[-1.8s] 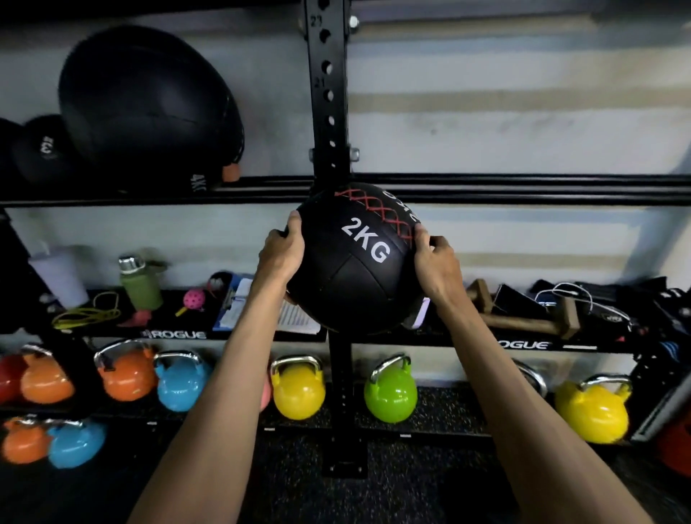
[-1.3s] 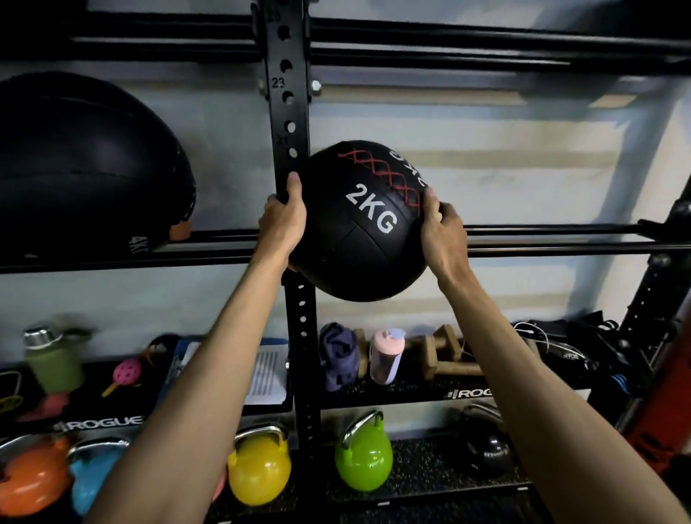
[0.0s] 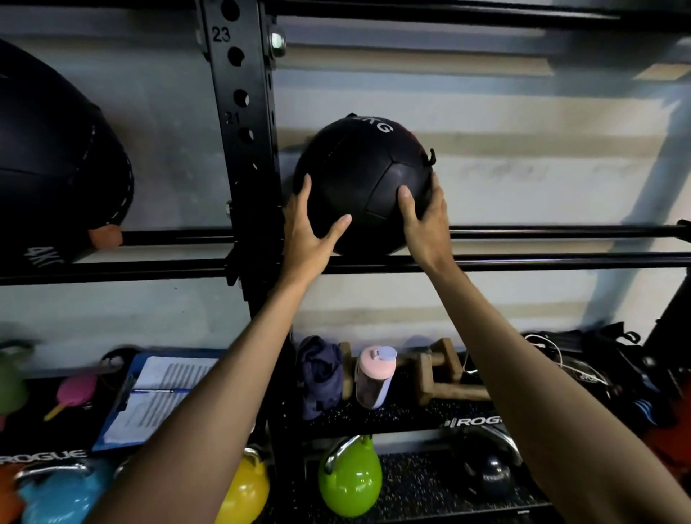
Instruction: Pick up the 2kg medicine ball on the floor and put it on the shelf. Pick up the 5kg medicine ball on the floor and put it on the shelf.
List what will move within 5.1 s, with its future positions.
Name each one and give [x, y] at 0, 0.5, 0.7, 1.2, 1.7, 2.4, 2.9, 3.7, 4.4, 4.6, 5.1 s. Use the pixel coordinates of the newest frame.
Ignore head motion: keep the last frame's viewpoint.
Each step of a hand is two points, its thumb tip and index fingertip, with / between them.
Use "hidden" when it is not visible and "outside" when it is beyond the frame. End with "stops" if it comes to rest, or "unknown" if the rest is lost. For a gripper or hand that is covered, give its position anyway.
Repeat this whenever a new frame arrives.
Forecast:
left hand: [346, 219]/[310, 183] [403, 391]/[407, 382] [443, 475]/[445, 466] outside outside outside outside outside outside outside [637, 451]/[613, 458]
right hand: [401, 192]/[429, 177] [452, 405]/[454, 414] [501, 499]/[506, 520] outside outside outside outside outside outside outside outside

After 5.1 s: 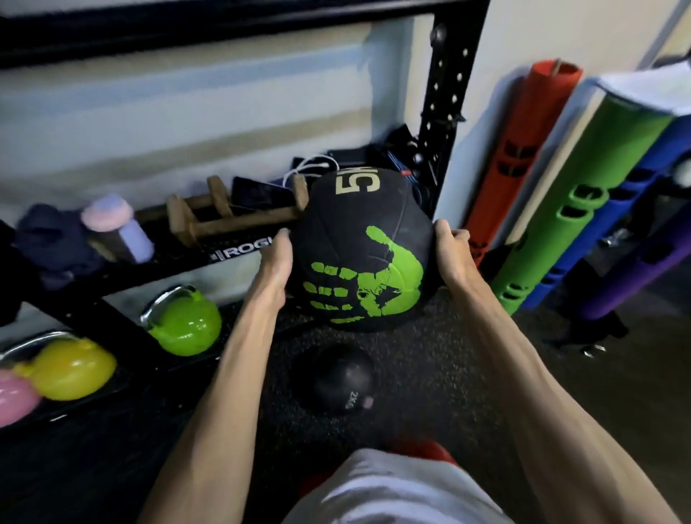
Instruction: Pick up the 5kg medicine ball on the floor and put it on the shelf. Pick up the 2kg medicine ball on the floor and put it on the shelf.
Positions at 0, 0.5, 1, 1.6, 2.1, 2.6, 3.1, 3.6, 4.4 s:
black 5kg medicine ball with green handprint: [363, 248] [278, 61] outside outside outside outside stops
left hand: [284, 226]/[299, 241] [143, 44]/[183, 74] outside outside outside outside [267, 217]/[270, 215] [324, 337]/[324, 341] [317, 351]/[308, 356]
right hand: [440, 216]/[441, 232] outside/[379, 9] outside outside outside outside [306, 194]/[306, 196] [361, 331]/[363, 336] [377, 372]/[374, 382]

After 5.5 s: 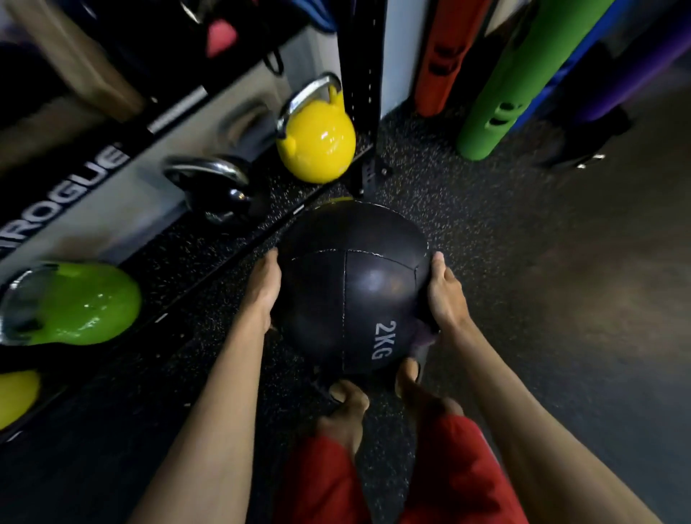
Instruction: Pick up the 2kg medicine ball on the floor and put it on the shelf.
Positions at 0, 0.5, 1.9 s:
black 2kg medicine ball with purple tab: [352, 286] [365, 174] hidden
left hand: [272, 242]/[283, 255] [152, 89]/[209, 133] unknown
right hand: [442, 249]/[434, 260] [599, 46]/[536, 95] unknown

